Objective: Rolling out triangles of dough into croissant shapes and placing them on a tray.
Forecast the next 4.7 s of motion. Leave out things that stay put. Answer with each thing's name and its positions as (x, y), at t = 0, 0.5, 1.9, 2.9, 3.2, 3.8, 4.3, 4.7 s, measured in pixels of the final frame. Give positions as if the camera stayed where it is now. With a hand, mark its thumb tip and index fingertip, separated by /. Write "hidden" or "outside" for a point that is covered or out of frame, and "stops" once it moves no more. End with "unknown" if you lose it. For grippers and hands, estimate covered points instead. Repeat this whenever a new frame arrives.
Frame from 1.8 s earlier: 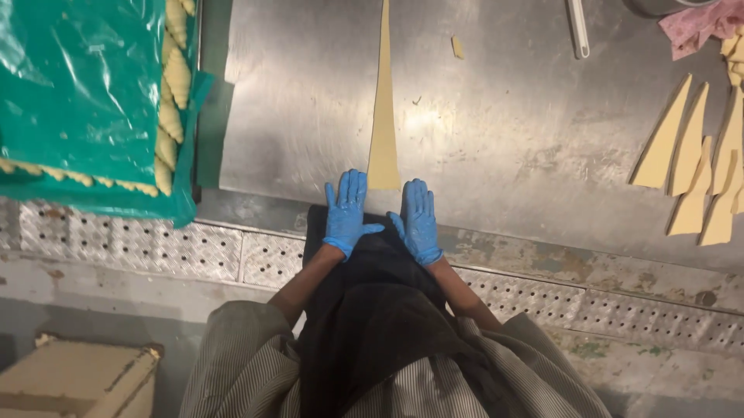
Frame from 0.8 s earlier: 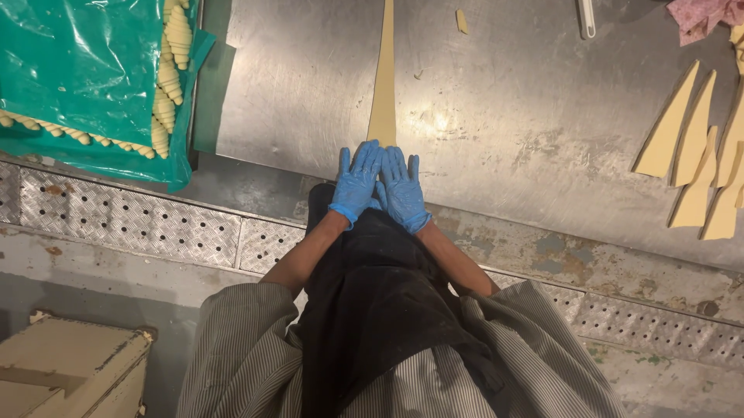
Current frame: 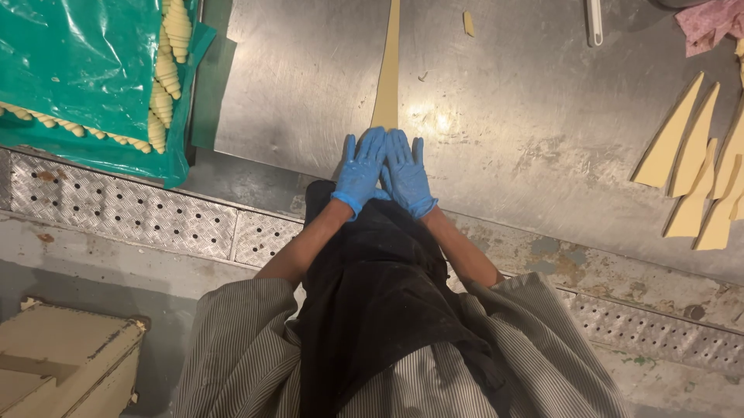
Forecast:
dough triangle for a croissant: (387, 95) (385, 88) (389, 96) (404, 119) (400, 149) (368, 177) (360, 171) (371, 171)
left hand: (385, 196)/(383, 138) (384, 162)/(383, 129) (384, 139)/(385, 126) (387, 116)/(402, 108) (391, 153)/(401, 121) (356, 185)/(374, 150) (344, 177)/(366, 145) (353, 176)/(374, 146)
right hand: (382, 170)/(390, 137) (385, 158)/(387, 129) (389, 144)/(392, 123) (403, 121)/(399, 68) (401, 163)/(396, 92) (372, 198)/(372, 127) (361, 196)/(363, 120) (376, 189)/(376, 116)

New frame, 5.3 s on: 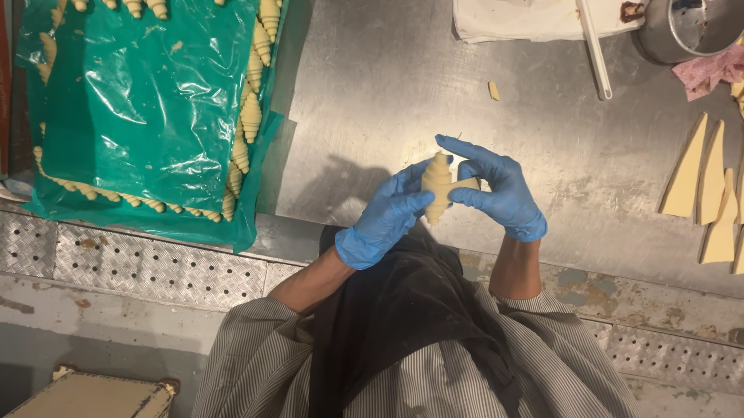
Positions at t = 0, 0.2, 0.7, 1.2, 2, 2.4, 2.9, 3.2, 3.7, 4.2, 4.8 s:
dough triangle for a croissant: (437, 186) (436, 185) (443, 190) (443, 190) (446, 188) (444, 185) (439, 183) (443, 183) (444, 178) (441, 164) outside
left hand: (427, 198)/(437, 167) (429, 198)/(440, 168) (431, 197)/(441, 174) (432, 199)/(444, 170) (435, 196)/(446, 168) (433, 195)/(446, 166) (436, 194)/(444, 164) (437, 196)/(442, 163) (435, 190)/(443, 157) (416, 175)/(427, 146) outside
right hand: (448, 199)/(446, 143) (450, 199)/(448, 143) (455, 196)/(455, 144) (456, 194)/(458, 141) (459, 187)/(466, 135) (460, 185)/(466, 137) (466, 183)/(474, 136) (471, 181)/(479, 134) (463, 171)/(470, 127) (433, 144)/(447, 93) (456, 113)/(469, 82)

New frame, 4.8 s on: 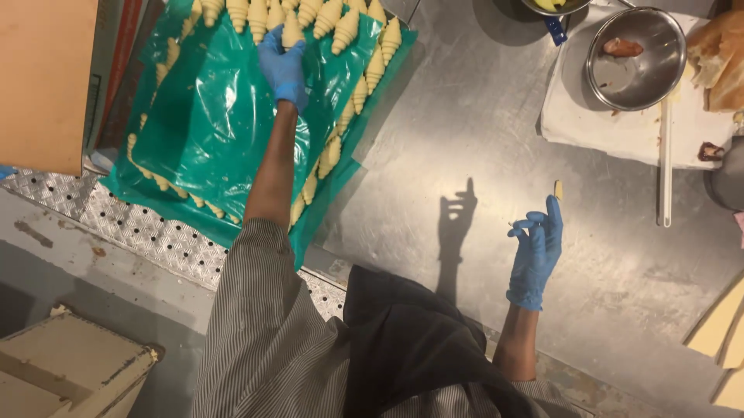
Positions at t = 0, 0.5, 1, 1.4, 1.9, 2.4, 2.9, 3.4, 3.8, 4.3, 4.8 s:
dough triangle for a croissant: (292, 30) (295, 38) (283, 53) stops
dough triangle for a croissant: (718, 322) (718, 322) (718, 322) (718, 322) (721, 354) outside (532, 336) (533, 345) (523, 328) (490, 289) (463, 282)
flat dough triangle: hidden hidden hidden hidden (688, 340) (741, 360) (485, 282) (493, 305) (495, 291) (558, 287) outside
left hand: (303, 40)/(280, 23) (309, 43)/(285, 26) (314, 67)/(294, 45) (454, 237)/(455, 221) (511, 351)/(532, 324) (562, 346)/(554, 340) (528, 327)/(522, 328) (523, 341)/(521, 330) (510, 324)/(500, 318) (448, 274)/(459, 274) (434, 277)/(437, 269)
right hand: (535, 226)/(550, 199) (539, 224)/(553, 203) (556, 262)/(550, 255) (640, 355)/(628, 349) (712, 377)/(698, 371) outside (528, 354)/(540, 330) (530, 335)/(526, 316) (531, 317)/(524, 306) (625, 323)/(614, 312) outside

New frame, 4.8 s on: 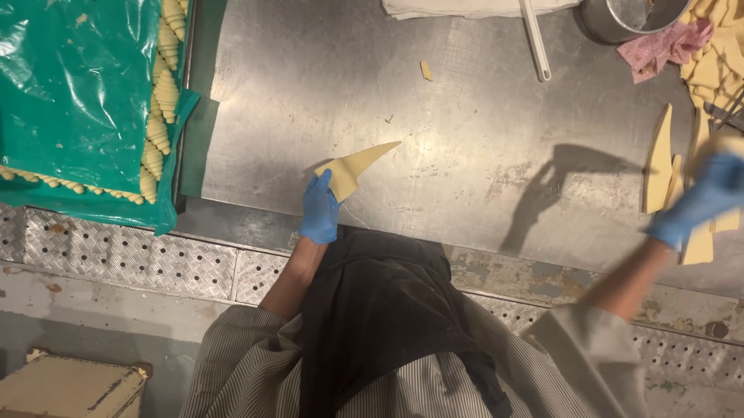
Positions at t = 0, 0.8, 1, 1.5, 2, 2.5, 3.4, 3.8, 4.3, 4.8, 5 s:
dough triangle for a croissant: (352, 167) (349, 148) (353, 141) (347, 134) (346, 105) (347, 84) (366, 113) (366, 118) (360, 111) stops
flat dough triangle: (721, 149) (577, 153) stops
left hand: (327, 173)/(331, 166) (329, 180)/(331, 172) (342, 178)/(344, 172) (385, 197)/(361, 159) (383, 194)/(359, 157) (385, 189)/(362, 151) (371, 216)/(344, 156) (370, 231)/(350, 175) (380, 217)/(359, 164) (377, 214)/(358, 160) (377, 207)/(358, 155)
right hand: (690, 156)/(680, 163) (352, 91)/(334, 96) (349, 84)/(333, 89) (340, 95)/(332, 102) (339, 20)/(327, 31) outside (379, 181)/(393, 150) (373, 206)/(383, 173) (359, 194)/(365, 162) (361, 187)/(363, 157) (361, 182)/(363, 152)

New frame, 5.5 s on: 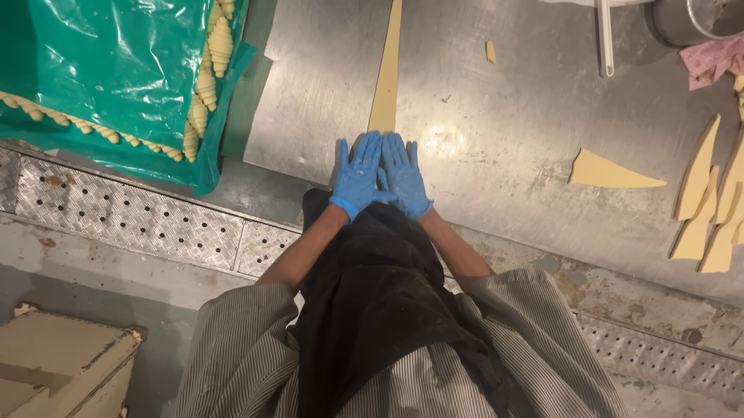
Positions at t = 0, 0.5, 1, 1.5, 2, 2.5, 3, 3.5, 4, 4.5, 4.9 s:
dough triangle for a croissant: (386, 93) (386, 91) (388, 105) (389, 100) (388, 98) (391, 95) (414, 143) (451, 174) (477, 199) (486, 207) (493, 211)
left hand: (395, 199)/(380, 140) (393, 187)/(380, 133) (378, 145)/(381, 132) (382, 142)/(385, 129) (381, 140)/(386, 124) (388, 121)/(392, 93) (396, 139)/(408, 130) (439, 182)/(448, 162) (468, 206)/(484, 183) (477, 216)/(491, 187) (481, 218)/(492, 189)
right hand: (379, 172)/(386, 140) (384, 159)/(385, 131) (385, 150)/(388, 133) (386, 147)/(389, 126) (386, 141)/(391, 120) (386, 133)/(418, 82) (411, 148)/(414, 94) (444, 194)/(449, 123) (482, 219)/(483, 148) (493, 230)/(498, 161) (500, 234)/(509, 165)

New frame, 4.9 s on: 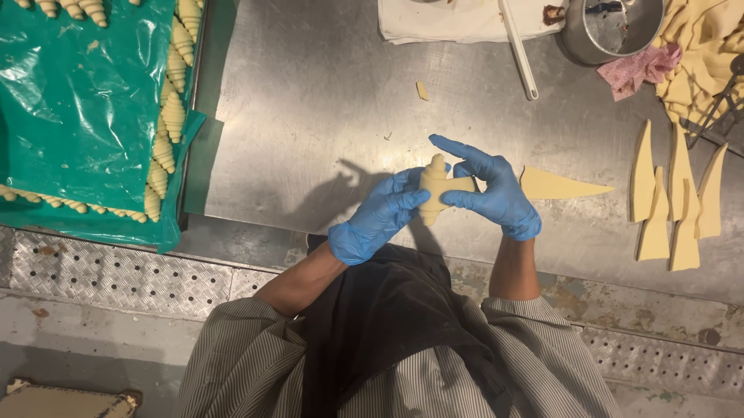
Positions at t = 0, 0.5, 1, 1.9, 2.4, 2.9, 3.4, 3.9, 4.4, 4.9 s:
right hand: (440, 205)/(437, 143) (446, 205)/(444, 146) (450, 201)/(450, 139) (450, 196)/(452, 138) (449, 196)/(452, 139) (453, 191)/(459, 136) (453, 191)/(461, 136) (457, 189)/(465, 136) stops

